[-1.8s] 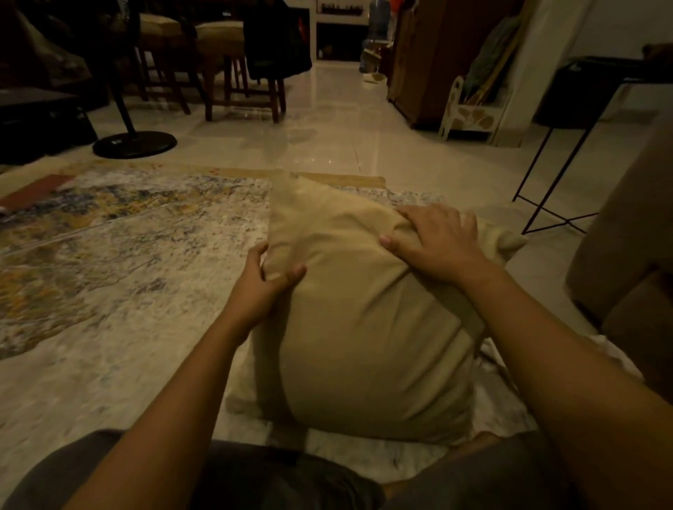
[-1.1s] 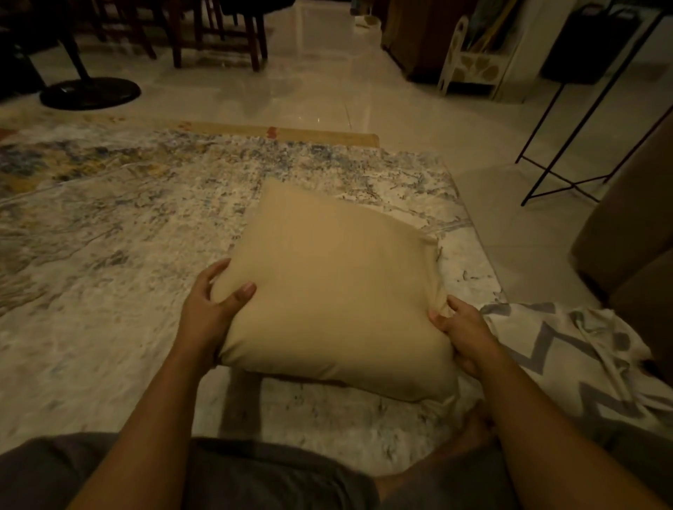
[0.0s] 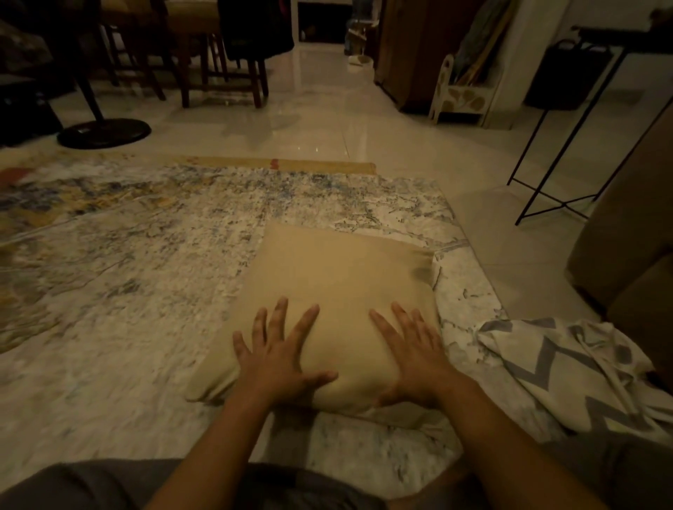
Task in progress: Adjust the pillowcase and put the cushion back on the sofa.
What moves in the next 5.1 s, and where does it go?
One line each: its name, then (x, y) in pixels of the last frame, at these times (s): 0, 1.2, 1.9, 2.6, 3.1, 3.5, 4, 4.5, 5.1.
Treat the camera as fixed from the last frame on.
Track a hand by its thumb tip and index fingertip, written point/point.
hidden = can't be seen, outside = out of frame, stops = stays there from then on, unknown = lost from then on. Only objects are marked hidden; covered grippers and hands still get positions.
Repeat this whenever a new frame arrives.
beige square cushion: (334, 315) (346, 319) (335, 317) (333, 324) (330, 326) (323, 325) (333, 327) (338, 299) (348, 330)
left hand: (336, 371)/(310, 303) (325, 236)/(319, 221) (281, 250)/(257, 253) (277, 295)/(231, 274) (297, 420)/(291, 311) (331, 397)/(301, 310) (271, 422)/(269, 321) (231, 322)/(229, 272) (231, 202)/(202, 209)
right hand: (371, 404)/(375, 311) (371, 244)/(367, 226) (388, 258)/(405, 254) (429, 311)/(429, 297) (369, 403)/(371, 302) (321, 408)/(334, 318) (399, 425)/(401, 320) (445, 307)/(438, 264) (475, 210)/(463, 224)

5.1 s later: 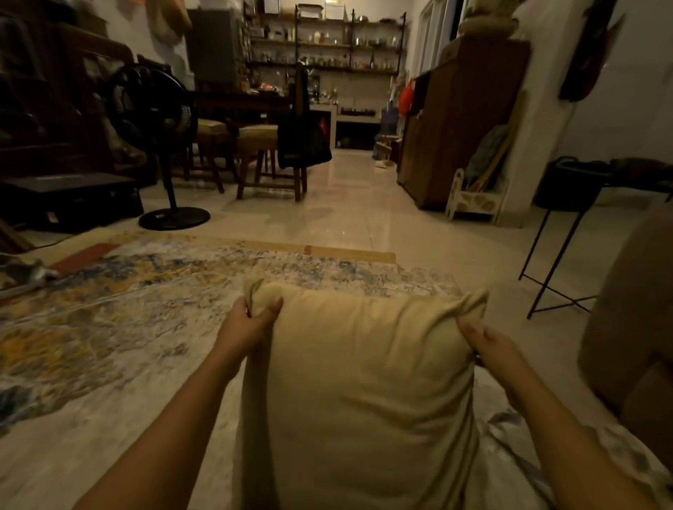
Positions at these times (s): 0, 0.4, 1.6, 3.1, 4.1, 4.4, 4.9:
beige square cushion: (363, 400) (364, 416) (357, 405) (357, 407) (352, 414) (353, 415) (517, 376)
left hand: (284, 292)/(259, 293) (308, 387)/(276, 369) (335, 446)/(318, 378) (343, 328)/(334, 321) (296, 391)/(264, 367) (286, 386)/(274, 358) (407, 361)/(379, 289)
right hand: (462, 309)/(458, 317) (425, 416)/(441, 403) (353, 475)/(360, 386) (352, 335)/(359, 326) (403, 399)/(447, 391) (436, 395)/(449, 375) outside

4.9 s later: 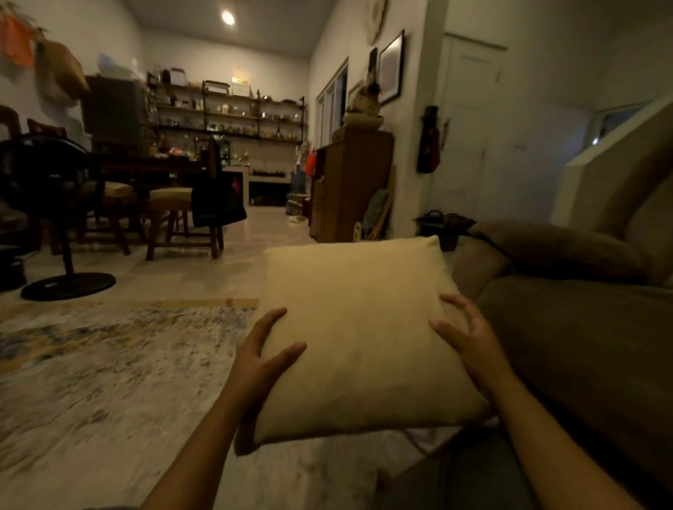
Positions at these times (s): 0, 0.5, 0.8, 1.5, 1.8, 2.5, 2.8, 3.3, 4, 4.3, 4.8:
beige square cushion: (360, 339) (550, 284) (643, 255) outside outside outside outside outside outside stops
left hand: (303, 341)/(285, 305) (458, 278)/(445, 240) (565, 252)/(536, 215) outside outside outside outside outside (665, 300)/(662, 293) (632, 327)/(630, 311) (553, 377)/(571, 347)
right hand: (430, 320)/(441, 296) (652, 277)/(648, 244) outside outside outside outside outside outside outside outside (598, 373)/(626, 339)

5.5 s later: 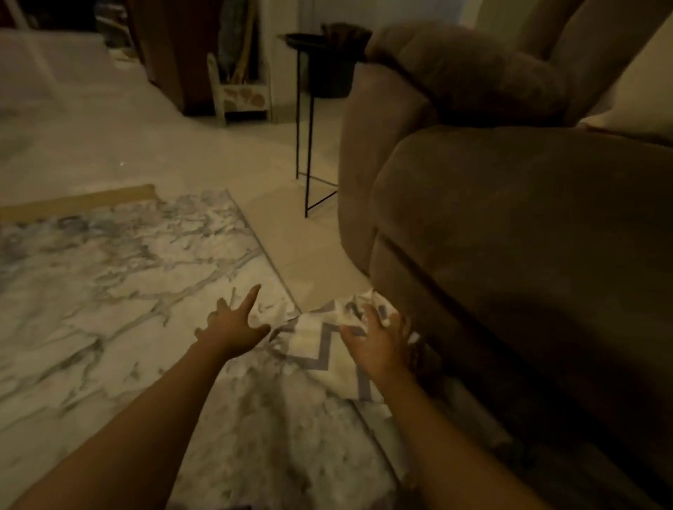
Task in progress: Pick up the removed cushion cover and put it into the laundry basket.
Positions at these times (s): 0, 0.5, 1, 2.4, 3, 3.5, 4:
white and grey patterned cushion cover: (334, 345) (325, 320) (194, 252) (182, 306) (178, 296) (87, 236) outside
left hand: (274, 324)/(255, 283) (223, 364)/(210, 331) (106, 289)/(93, 269) (112, 286)/(108, 270) (102, 283)/(103, 269) outside outside
right hand: (344, 324)/(364, 303) (298, 335)/(305, 327) (176, 234)/(174, 229) (137, 270)/(141, 262) (137, 284)/(129, 278) (12, 133)/(13, 123) outside

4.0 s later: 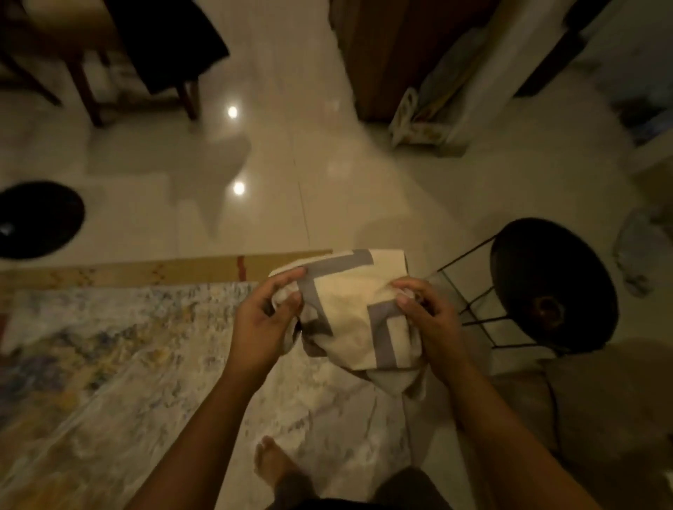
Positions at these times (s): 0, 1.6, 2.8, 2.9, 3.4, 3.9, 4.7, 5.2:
white and grey patterned cushion cover: (352, 313) outside outside outside outside outside outside (557, 37)
left hand: (298, 293)/(303, 271) outside outside outside outside outside outside (553, 30)/(548, 32)
right hand: (397, 299)/(393, 284) outside outside outside outside outside outside (560, 29)/(558, 27)

